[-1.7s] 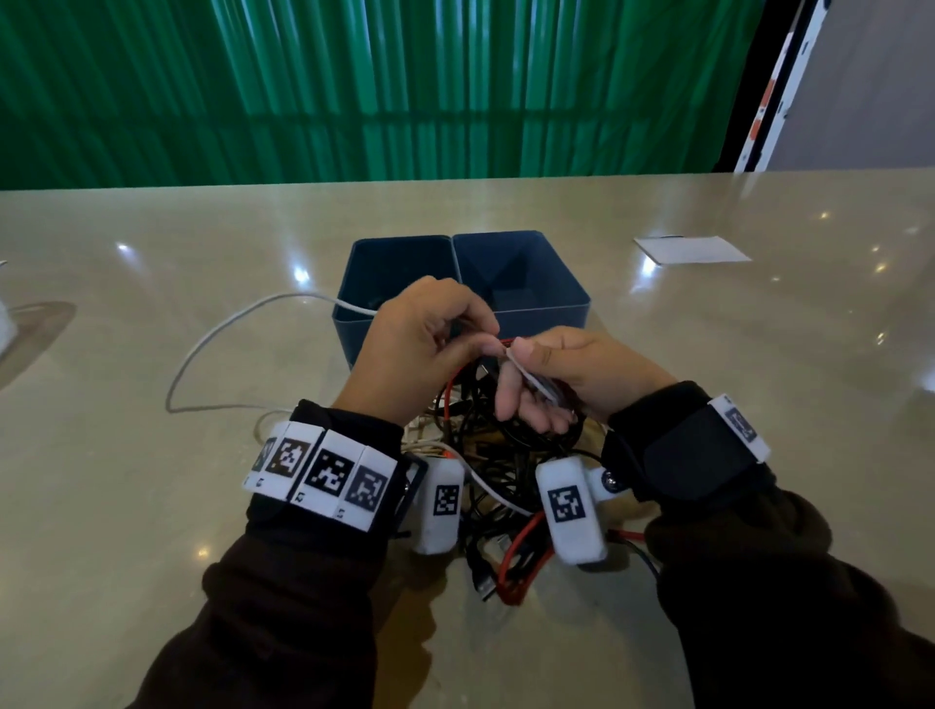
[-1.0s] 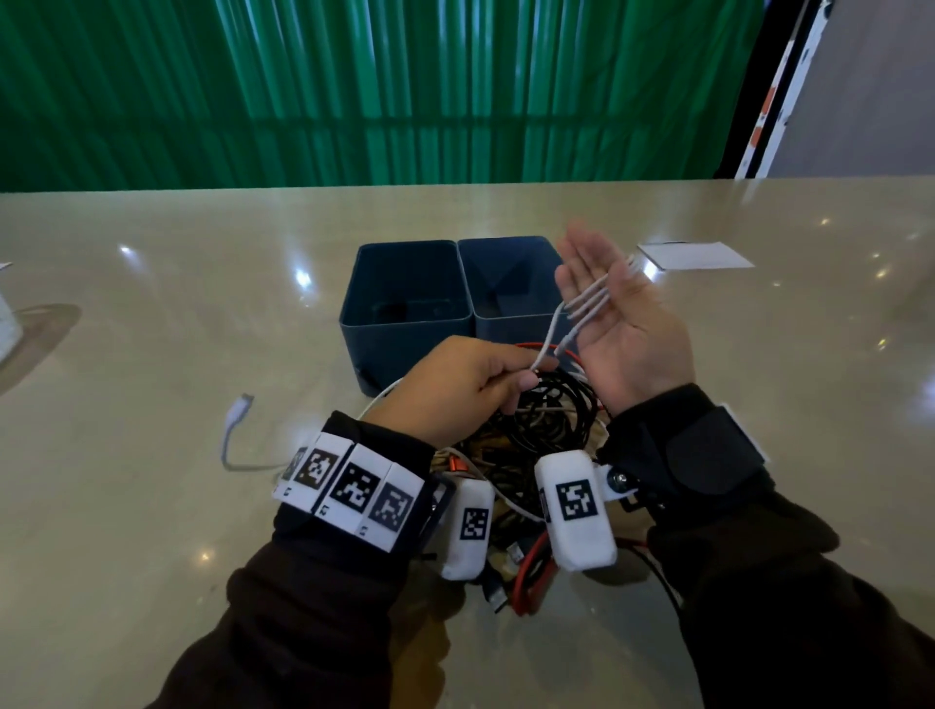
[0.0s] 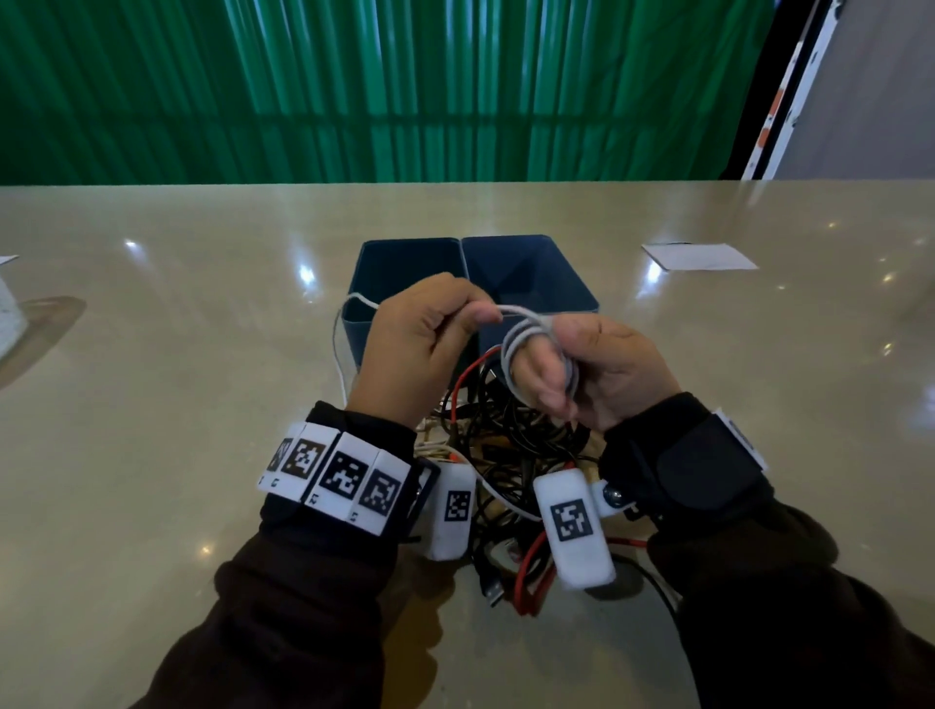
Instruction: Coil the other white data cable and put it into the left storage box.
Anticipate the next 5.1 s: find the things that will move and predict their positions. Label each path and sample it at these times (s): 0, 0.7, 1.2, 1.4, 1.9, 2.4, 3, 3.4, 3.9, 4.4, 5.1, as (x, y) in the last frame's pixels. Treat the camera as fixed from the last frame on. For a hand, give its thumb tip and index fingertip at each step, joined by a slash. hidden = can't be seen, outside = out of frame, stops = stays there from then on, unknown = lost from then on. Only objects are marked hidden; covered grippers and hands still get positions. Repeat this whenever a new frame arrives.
white data cable: (532, 339) (529, 305) (525, 313) (528, 309) (534, 370) (552, 314) (529, 318) (537, 345) (518, 347) (526, 350) (511, 332)
left hand: (495, 293)/(498, 314) (536, 384)/(507, 402) (515, 346)/(505, 343) (494, 322)/(493, 321) (492, 303)/(490, 316) (507, 359)/(523, 371) (541, 339)/(524, 349) (513, 315)/(498, 331) (507, 311)/(494, 328) (502, 314)/(512, 316) (503, 320)/(518, 301)
right hand: (546, 314)/(539, 376) (514, 323)/(483, 329) (512, 333)/(522, 364) (507, 327)/(499, 361) (515, 338)/(514, 390) (580, 272)/(569, 279) (522, 333)/(498, 344) (528, 323)/(519, 373) (530, 299)/(503, 349) (549, 281)/(511, 331) (529, 290)/(506, 321)

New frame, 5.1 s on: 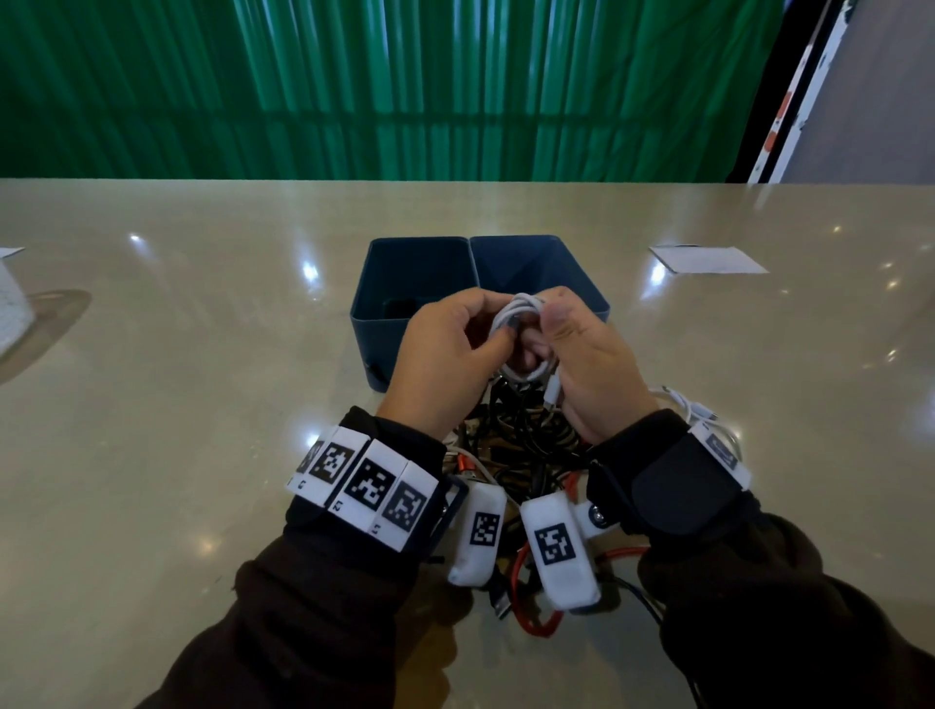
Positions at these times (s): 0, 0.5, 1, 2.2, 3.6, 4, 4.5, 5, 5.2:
white data cable: (523, 333) (528, 312) (533, 309) (524, 324) (507, 320) (519, 325) (515, 345) stops
left hand: (515, 321)/(531, 301) (522, 327)/(532, 307) (527, 329)/(529, 301) (502, 332)/(512, 316) (458, 281)/(492, 296) (475, 284)/(500, 301) (498, 295)/(504, 313) (502, 296)/(505, 313) (499, 284)/(509, 306)
right hand: (544, 291)/(518, 322) (530, 317)/(523, 311) (535, 314)/(531, 306) (529, 310)/(519, 311) (514, 317)/(508, 314) (514, 320)/(534, 335) (559, 303)/(551, 324) (523, 318)/(532, 336) (522, 297)/(533, 310)

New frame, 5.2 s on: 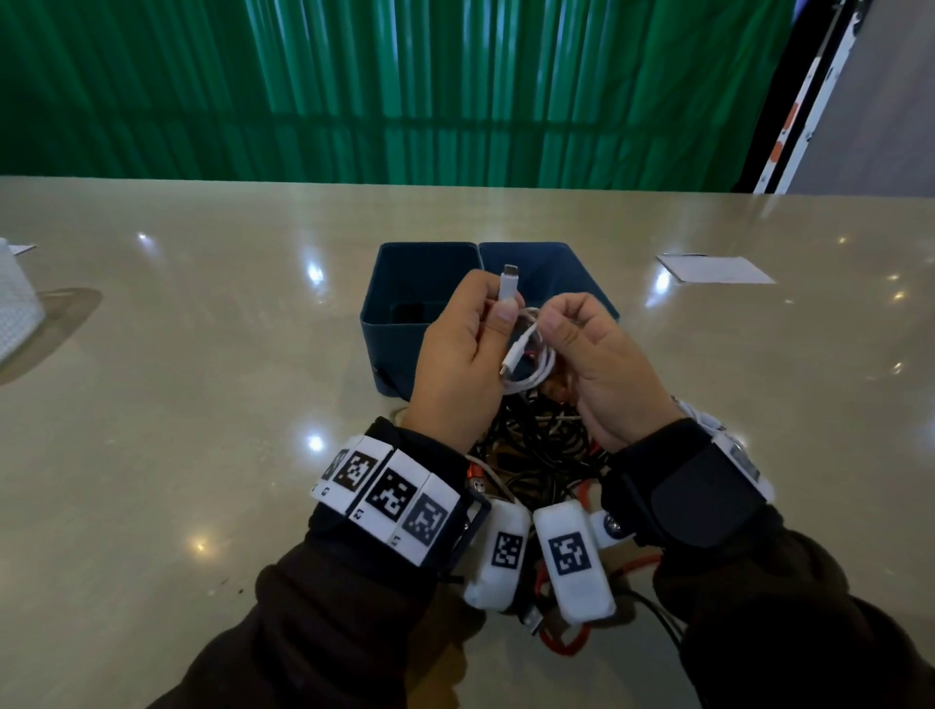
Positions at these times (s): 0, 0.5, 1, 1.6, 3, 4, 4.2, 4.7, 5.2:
white data cable: (524, 348) (526, 349) (532, 354) (534, 357) (548, 357) (516, 349) (523, 341) (530, 345) (504, 316)
left hand: (511, 293)/(520, 315) (514, 305)/(529, 318) (527, 313)/(542, 317) (515, 312)/(535, 319) (541, 316)/(557, 328) (500, 313)/(523, 323) (501, 309)/(519, 315) (512, 326)/(504, 322) (475, 304)/(484, 286)
right hand: (534, 305)/(543, 318) (522, 323)/(506, 338) (518, 335)/(529, 352) (526, 344)/(544, 348) (530, 332)/(549, 341) (542, 330)/(531, 350) (552, 320)/(537, 333) (546, 328)/(536, 310) (565, 307)/(566, 295)

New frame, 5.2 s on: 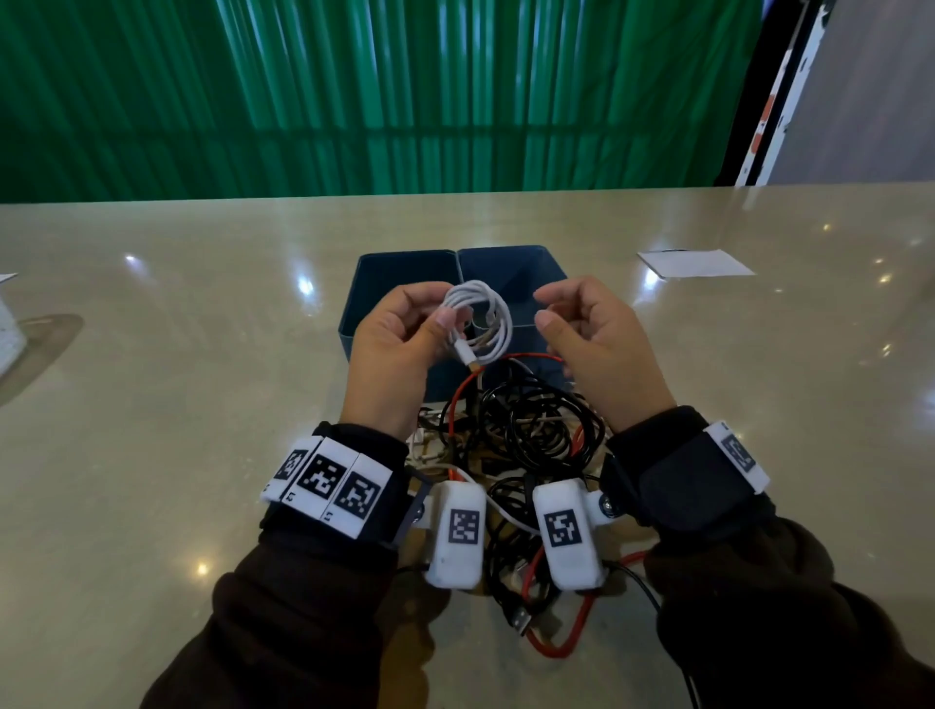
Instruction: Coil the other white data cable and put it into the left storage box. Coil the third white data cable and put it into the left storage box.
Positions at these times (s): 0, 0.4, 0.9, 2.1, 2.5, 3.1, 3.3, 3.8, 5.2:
white data cable: (478, 322) (497, 326) (496, 330) (389, 285) (390, 296) (391, 312) stops
white data cable: (680, 412) (680, 412) hidden hidden hidden hidden hidden hidden (544, 301)
left hand: (448, 311)/(455, 293) (477, 322)/(474, 313) (385, 288)/(406, 300) (362, 332)/(366, 325) (360, 335)/(363, 328) (355, 329)/(357, 317) (344, 311)/(351, 308) (466, 356)/(481, 364) (497, 340)/(499, 310)
right hand: (537, 310)/(537, 297) (528, 323)/(531, 315) (530, 314)/(527, 310) (401, 251)/(397, 244) unknown

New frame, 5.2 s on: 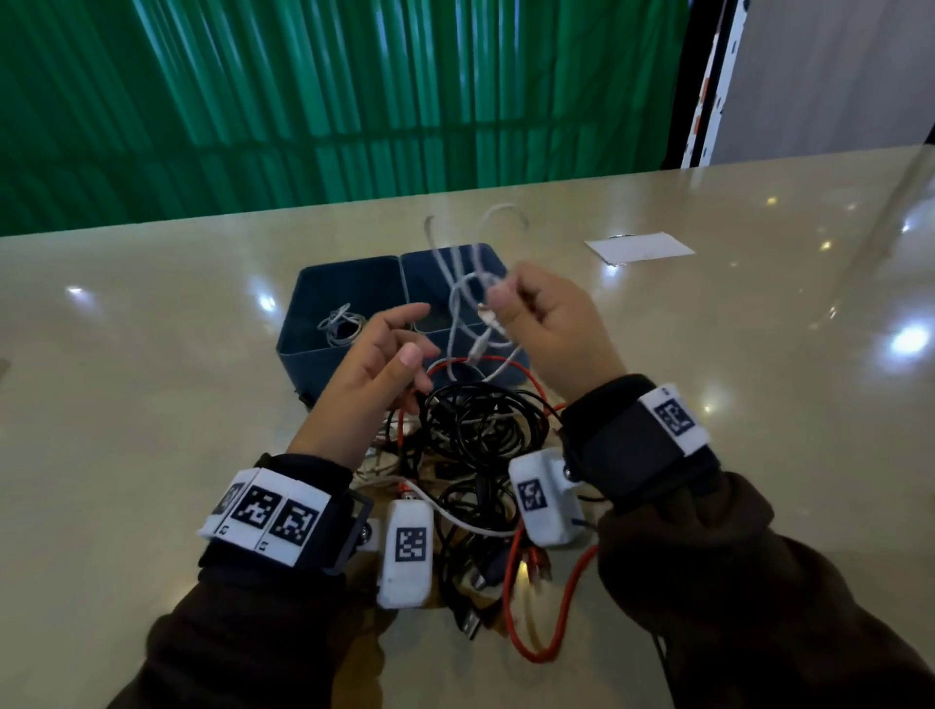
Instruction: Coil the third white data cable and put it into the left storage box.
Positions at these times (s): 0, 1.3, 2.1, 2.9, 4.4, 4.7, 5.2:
white data cable: (475, 300) (421, 348) (405, 352) (457, 323) (432, 306) (426, 313) (399, 333)
left hand: (426, 343)/(432, 313) (404, 330)/(405, 329) (356, 310)/(384, 332) (401, 335)/(457, 347) (338, 307)/(412, 315) (273, 294)/(310, 313) (280, 288)/(291, 261)
right hand: (484, 286)/(502, 320) (468, 340)/(462, 319) (472, 317)/(478, 336) (521, 285)/(521, 303) (520, 307)/(519, 254) (560, 284)/(547, 258) (523, 321)/(513, 337)

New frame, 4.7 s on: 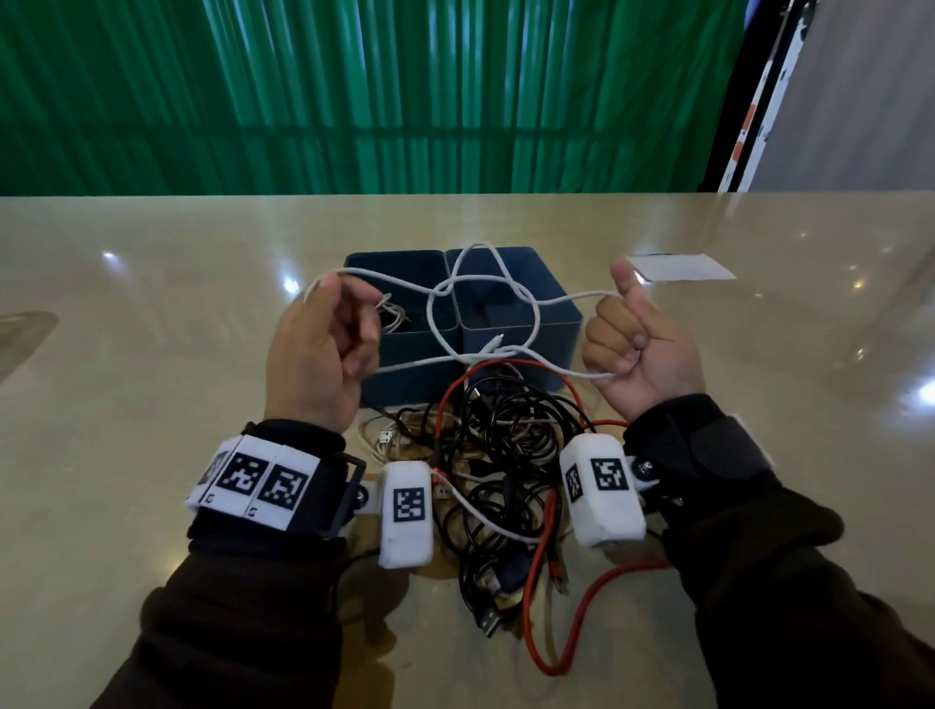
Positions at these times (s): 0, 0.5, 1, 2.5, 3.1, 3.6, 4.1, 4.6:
white data cable: (482, 310) (453, 328) (465, 334) (501, 348) (505, 336) (521, 344) (499, 329) (493, 316)
left hand: (336, 276)/(374, 298) (344, 271)/(362, 244) (342, 285)/(360, 278) (467, 354)/(494, 354) (464, 352)/(485, 309) (491, 376)/(504, 341) (420, 331)/(445, 328) (447, 354)/(445, 291)
right hand: (616, 294)/(608, 267) (573, 329)/(562, 343) (605, 293)/(623, 334) (631, 286)/(619, 296) (639, 313)/(628, 300) (642, 293)/(631, 293) (589, 293)/(545, 314) (605, 285)/(556, 289)

